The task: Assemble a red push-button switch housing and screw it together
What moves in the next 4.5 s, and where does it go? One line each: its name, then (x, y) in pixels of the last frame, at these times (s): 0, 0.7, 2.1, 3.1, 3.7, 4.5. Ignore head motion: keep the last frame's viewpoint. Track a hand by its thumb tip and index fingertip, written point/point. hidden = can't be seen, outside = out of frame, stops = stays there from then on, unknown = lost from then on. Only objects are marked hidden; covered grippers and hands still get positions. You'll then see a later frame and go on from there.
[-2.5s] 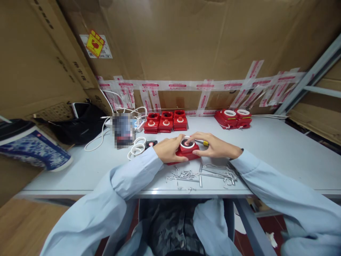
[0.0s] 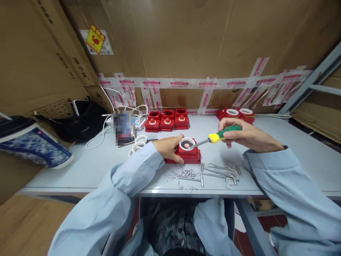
green and yellow screwdriver: (216, 137) (206, 145) (225, 122) (216, 128) (205, 124) (198, 120)
small silver screw: hidden hidden (199, 135) (194, 141) hidden hidden
right hand: (221, 136)/(222, 132) (199, 140)/(202, 142) (228, 112)/(228, 115) (217, 118)/(219, 123) (199, 118)/(210, 124) (199, 109)/(192, 103)

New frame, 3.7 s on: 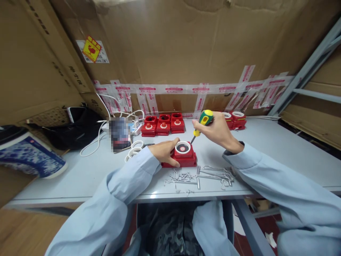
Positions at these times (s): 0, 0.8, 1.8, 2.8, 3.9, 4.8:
green and yellow screwdriver: (199, 127) (192, 124) (195, 123) (197, 123) (192, 127) (194, 126)
left hand: (180, 167)/(179, 149) (180, 167)/(179, 149) (188, 159)/(185, 146) stops
right hand: (193, 122)/(204, 128) (193, 113)/(186, 107) (198, 116)/(189, 106) (189, 112)/(199, 113) (186, 119)/(185, 119) (185, 114)/(188, 115)

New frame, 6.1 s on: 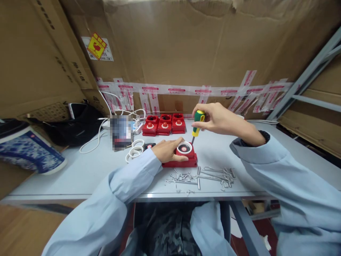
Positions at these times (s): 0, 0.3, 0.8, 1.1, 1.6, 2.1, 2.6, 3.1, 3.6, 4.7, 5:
green and yellow screwdriver: (197, 126) (194, 125) (193, 125) (196, 124) (194, 125) (196, 125) (195, 126) (193, 126) (208, 144) (208, 144) (218, 135)
small silver screw: hidden hidden hidden hidden hidden hidden hidden hidden hidden (190, 168) (195, 158)
left hand: (189, 160)/(184, 147) (188, 160)/(183, 147) (188, 159)/(183, 147) (189, 159)/(183, 147) (188, 160)/(184, 147) (185, 166)/(185, 149) stops
right hand: (190, 124)/(192, 121) (188, 121)/(188, 113) (186, 121)/(184, 113) (191, 112)/(200, 117) (190, 116)/(197, 115) (190, 120)/(194, 115) (191, 125)/(192, 120) (187, 117)/(194, 117) (205, 126)/(212, 128) (209, 128)/(213, 132) (219, 120)/(225, 124)

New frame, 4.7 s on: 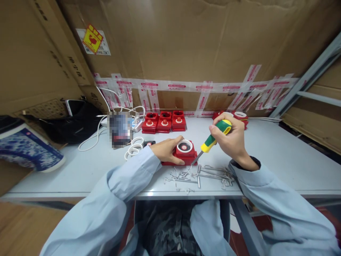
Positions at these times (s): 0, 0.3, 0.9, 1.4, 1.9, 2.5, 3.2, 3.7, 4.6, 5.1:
green and yellow screwdriver: (210, 142) (220, 133) (214, 136) (212, 136) (201, 136) (203, 135) (201, 136) (203, 134) stops
small silver screw: (191, 166) (196, 156) (195, 156) (195, 156) (194, 157) hidden hidden hidden hidden hidden
right hand: (210, 126)/(215, 129) (222, 117)/(227, 121) (214, 121)/(219, 125) (212, 122)/(217, 126) (197, 121)/(203, 126) (197, 123)/(200, 122) (196, 125)/(191, 119) (195, 125)/(203, 123) (197, 134)/(194, 121) (196, 129)/(200, 126)

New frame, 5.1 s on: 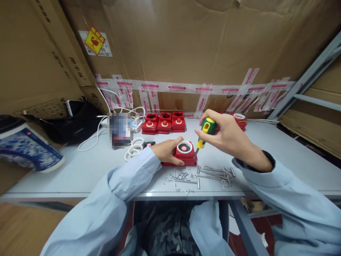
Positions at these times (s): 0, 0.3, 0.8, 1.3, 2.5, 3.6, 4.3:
green and yellow screwdriver: (203, 137) (201, 136) (201, 138) (200, 137) (198, 134) (200, 109) (195, 143)
red switch housing with white ring: (181, 155) (181, 155) (181, 155) (181, 155) (180, 153) (179, 146) (180, 148)
left hand: (184, 166)/(182, 148) (184, 165)/(183, 148) (184, 165)/(184, 148) (185, 165)/(184, 148) (184, 163)/(183, 147) (176, 157)/(183, 135) (181, 159)/(184, 130)
right hand: (196, 130)/(199, 127) (198, 136)/(192, 124) (200, 141)/(194, 131) (202, 139)/(194, 126) (194, 125)/(202, 124) (196, 100)/(200, 99) (190, 134)/(194, 133)

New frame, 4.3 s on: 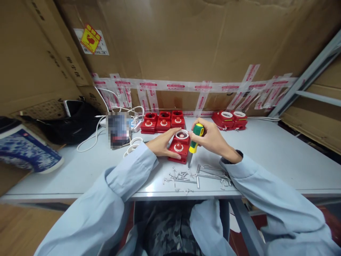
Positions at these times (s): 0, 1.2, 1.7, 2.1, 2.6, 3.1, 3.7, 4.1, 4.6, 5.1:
green and yellow screwdriver: (194, 142) (203, 131) (203, 130) (202, 130) (192, 130) (189, 130) (189, 129) (190, 130) (189, 131) (187, 129)
left hand: (180, 158)/(183, 129) (180, 159)/(184, 130) (180, 159)/(184, 130) (180, 159)/(184, 130) (181, 160)/(186, 129) (196, 135)/(189, 130) (196, 135)/(191, 133) (191, 137)/(189, 137) (192, 139)/(190, 137) (189, 137)/(188, 136)
right hand: (189, 133)/(193, 131) (202, 118)/(208, 116) (202, 119)/(208, 117) (200, 121)/(205, 118) (186, 121)/(192, 117) (186, 124)/(179, 114) (185, 123)/(182, 115) (186, 125)/(178, 115) (185, 128)/(178, 118) (185, 127)/(181, 115)

